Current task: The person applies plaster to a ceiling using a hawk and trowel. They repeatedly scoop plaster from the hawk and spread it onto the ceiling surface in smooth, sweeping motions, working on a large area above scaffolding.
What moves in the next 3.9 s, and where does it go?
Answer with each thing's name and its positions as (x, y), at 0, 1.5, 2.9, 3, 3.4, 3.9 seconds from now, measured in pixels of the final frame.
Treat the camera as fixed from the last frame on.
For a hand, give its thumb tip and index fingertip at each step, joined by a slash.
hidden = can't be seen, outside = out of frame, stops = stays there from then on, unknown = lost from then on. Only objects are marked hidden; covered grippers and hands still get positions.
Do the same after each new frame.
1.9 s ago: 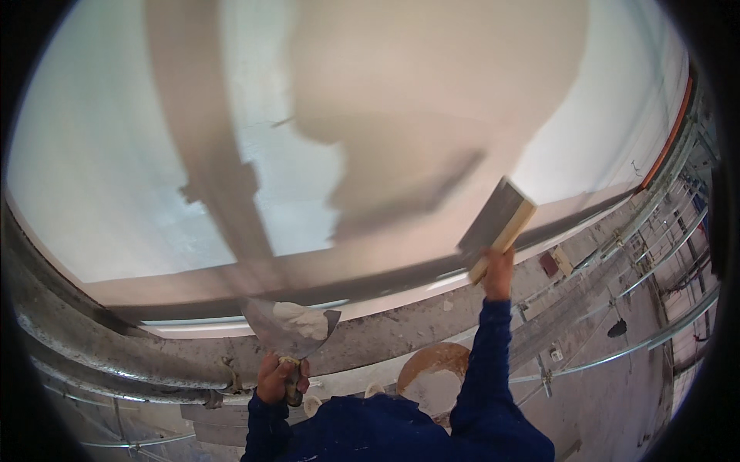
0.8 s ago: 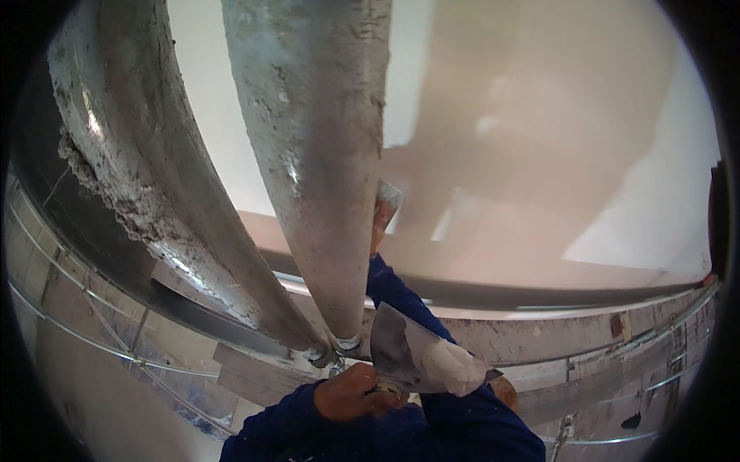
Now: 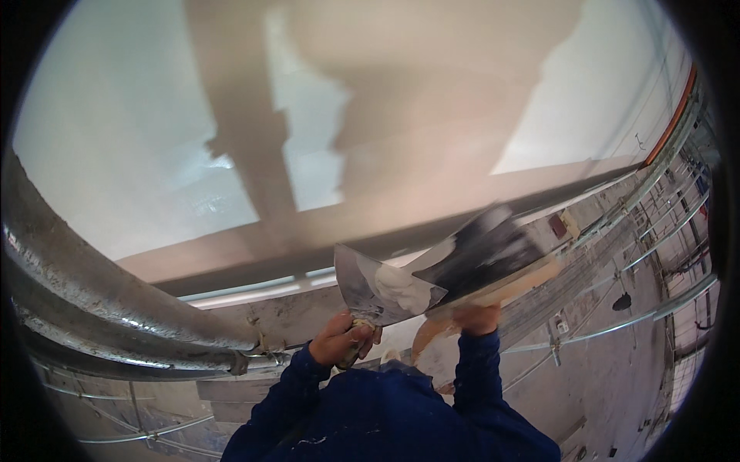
rectangular steel trowel with wooden grip: (491, 256) (218, 218) (509, 87) (477, 78) (245, 105) (375, 212)
wide fan-shaped putty knife: (379, 291) (297, 337) (308, 303) (300, 308) (307, 342) (313, 325)
left hand: (367, 333)/(376, 331) (290, 379)/(302, 380) (315, 340)/(326, 340) (308, 347)/(319, 350) (298, 380)/(307, 377) (309, 372)/(318, 369)
right hand: (454, 309)/(458, 288) (242, 256)/(232, 223) (491, 109)/(513, 84) (458, 105)/(483, 76) (256, 145)/(256, 94) (371, 265)/(369, 242)

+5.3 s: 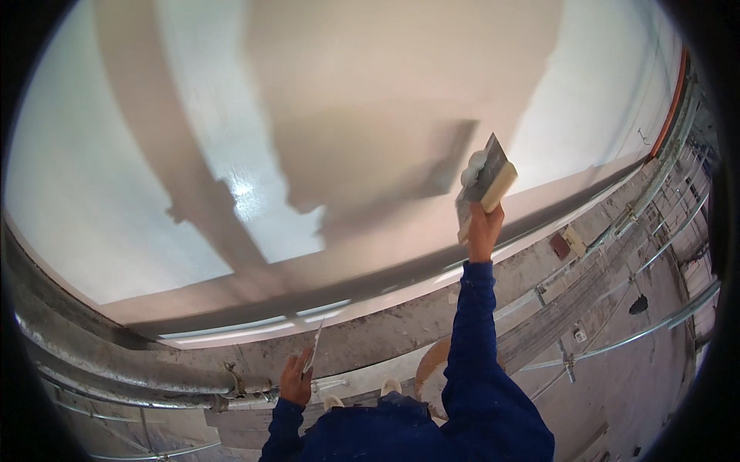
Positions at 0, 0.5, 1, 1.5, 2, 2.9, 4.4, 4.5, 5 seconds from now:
rectangular steel trowel with wooden grip: (487, 181) (398, 177) (205, 240) (368, 307) (400, 340) (404, 297) (205, 286) (249, 303) (435, 346)
wide fan-shaped putty knife: (314, 349) (275, 377) (250, 415) (268, 369) (320, 348) (338, 322) (253, 389) (256, 386) (322, 353)
left hand: (309, 369)/(308, 348) (276, 387)/(272, 366) (248, 409)/(247, 396) (267, 402)/(280, 411) (300, 380)/(318, 389) (330, 357)/(350, 361) (240, 422)/(257, 425) (246, 419)/(263, 424) (312, 389)/(326, 395)
right hand: (472, 206)/(477, 195) (383, 208)/(405, 175) (212, 268)/(213, 238) (368, 347)/(375, 322) (396, 362)/(378, 340) (419, 320)/(416, 305) (218, 321)/(206, 297) (256, 341)/(246, 317) (411, 358)/(406, 335)

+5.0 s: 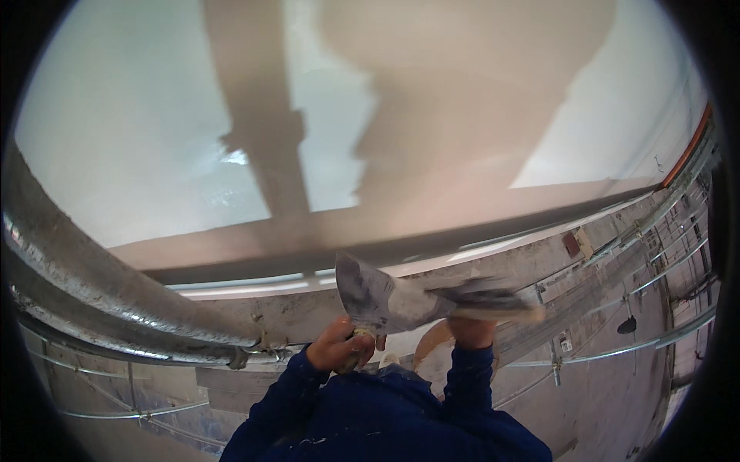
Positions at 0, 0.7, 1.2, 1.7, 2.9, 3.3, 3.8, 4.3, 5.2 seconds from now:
rectangular steel trowel with wooden grip: (486, 300) (514, 130) (321, 152) (220, 231) (451, 296) (483, 273) (511, 170) (403, 186) (434, 280)
wide fan-shaped putty knife: (379, 300) (315, 315) (318, 323) (313, 336) (409, 294) (410, 288) (339, 308) (310, 347) (326, 306)
left hand: (368, 338)/(375, 347) (320, 350)/(332, 358) (306, 365)/(310, 369) (299, 383)/(307, 386) (409, 294)/(416, 268) (377, 287)/(402, 269) (333, 328)/(337, 306) (306, 344)/(309, 325) (314, 331)/(323, 352)
right hand: (461, 311)/(460, 288) (495, 149)/(519, 129) (307, 178)/(328, 146) (244, 264)/(232, 232) (476, 298)/(460, 288) (493, 282)/(482, 266) (499, 188)/(512, 175) (383, 204)/(409, 181) (416, 308)/(427, 290)

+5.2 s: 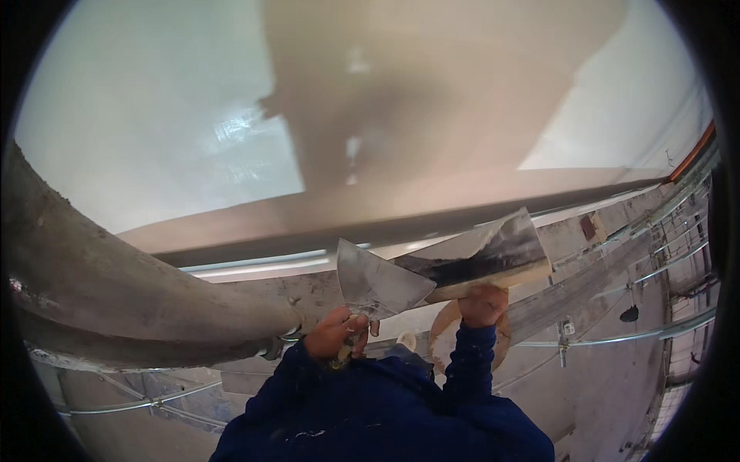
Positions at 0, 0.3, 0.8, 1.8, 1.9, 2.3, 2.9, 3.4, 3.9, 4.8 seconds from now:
rectangular steel trowel with wooden grip: (480, 258) (477, 282) (535, 205) (318, 171) (288, 182) (415, 247) (470, 265) (549, 140) (395, 134) (507, 283)
wide fan-shaped putty knife: (376, 286) (419, 275) (398, 268) (351, 338) (345, 340) (357, 329) (396, 279) (351, 300) (352, 326) (384, 304)
left hand: (366, 315)/(371, 336) (405, 306)/(404, 326) (393, 298)/(401, 295) (344, 375)/(348, 382) (336, 378)/(342, 385) (348, 371)/(348, 382) (389, 317)/(395, 333) (356, 336)/(363, 327) (344, 360)/(352, 364) (375, 340)/(368, 362)
right hand: (462, 285)/(473, 267) (475, 292)/(468, 273) (521, 227)/(525, 219) (311, 197)/(330, 172) (289, 210)/(300, 181) (396, 293)/(400, 276) (477, 290)/(475, 278) (530, 157)/(554, 139) (377, 165)/(405, 135) (487, 311)/(487, 286)

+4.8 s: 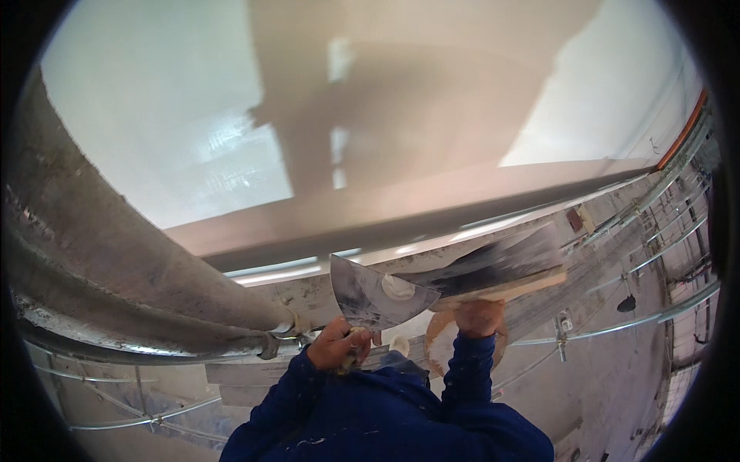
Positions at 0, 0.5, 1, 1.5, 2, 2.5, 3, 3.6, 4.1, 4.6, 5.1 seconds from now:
rectangular steel trowel with wooden grip: (491, 269) (533, 176) (457, 159) (304, 203) (459, 274) (472, 282) (508, 241) (509, 159) (394, 173) (292, 224) (478, 278)
wide fan-shaped putty knife: (375, 297) (354, 267) (331, 306) (328, 340) (367, 310) (434, 272) (407, 279) (356, 304) (337, 340) (317, 343) (375, 291)
left hand: (368, 331)/(362, 355) (357, 302)/(365, 300) (335, 336)/(345, 345) (329, 371)/(334, 374) (356, 340)/(354, 362) (424, 287)/(438, 255) (376, 293)/(399, 271) (349, 323)/(353, 299) (336, 339)/(334, 322) (330, 347)/(326, 341) (366, 319)/(371, 335)
right hand: (474, 298)/(473, 274) (526, 200)/(535, 185) (442, 180)/(462, 159) (303, 230)/(312, 203) (447, 313)/(455, 289) (488, 312)/(472, 284) (506, 276)/(504, 268) (498, 179)/(510, 161) (380, 193)/(406, 172) (302, 256)/(301, 225) (482, 298)/(483, 276)

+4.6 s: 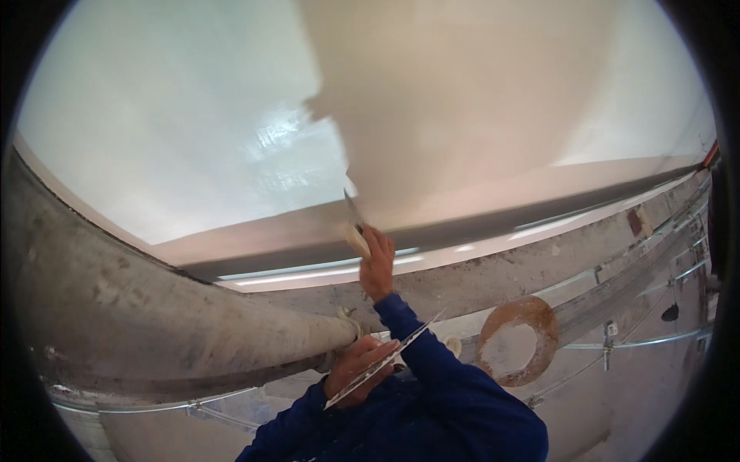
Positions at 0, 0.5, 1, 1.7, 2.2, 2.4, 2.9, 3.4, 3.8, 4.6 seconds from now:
rectangular steel trowel with wooden grip: (355, 225) (553, 294) (550, 236) (509, 158) (350, 196) (356, 245) (568, 291) (581, 193) (568, 156) (369, 248)
wide fan-shaped putty knife: (382, 363) (446, 306) (464, 263) (396, 331) (387, 361) (401, 361) (459, 308) (445, 285) (403, 323) (391, 367)
left hand: (395, 368)/(390, 361) (435, 337)/(438, 353) (455, 296)/(465, 299) (394, 363)/(402, 373) (376, 402)/(387, 402) (388, 398)/(395, 401) (447, 342)/(448, 357) (444, 318)/(449, 325) (407, 353)/(414, 354) (384, 400)/(388, 405)
right hand: (366, 259)/(366, 227) (554, 317)/(558, 292) (553, 262)/(553, 248) (491, 181)/(517, 157) (351, 223)/(364, 192) (367, 271)/(365, 243) (564, 315)/(566, 285) (572, 216)/(577, 206) (551, 176)/(573, 154) (382, 273)/(376, 247)

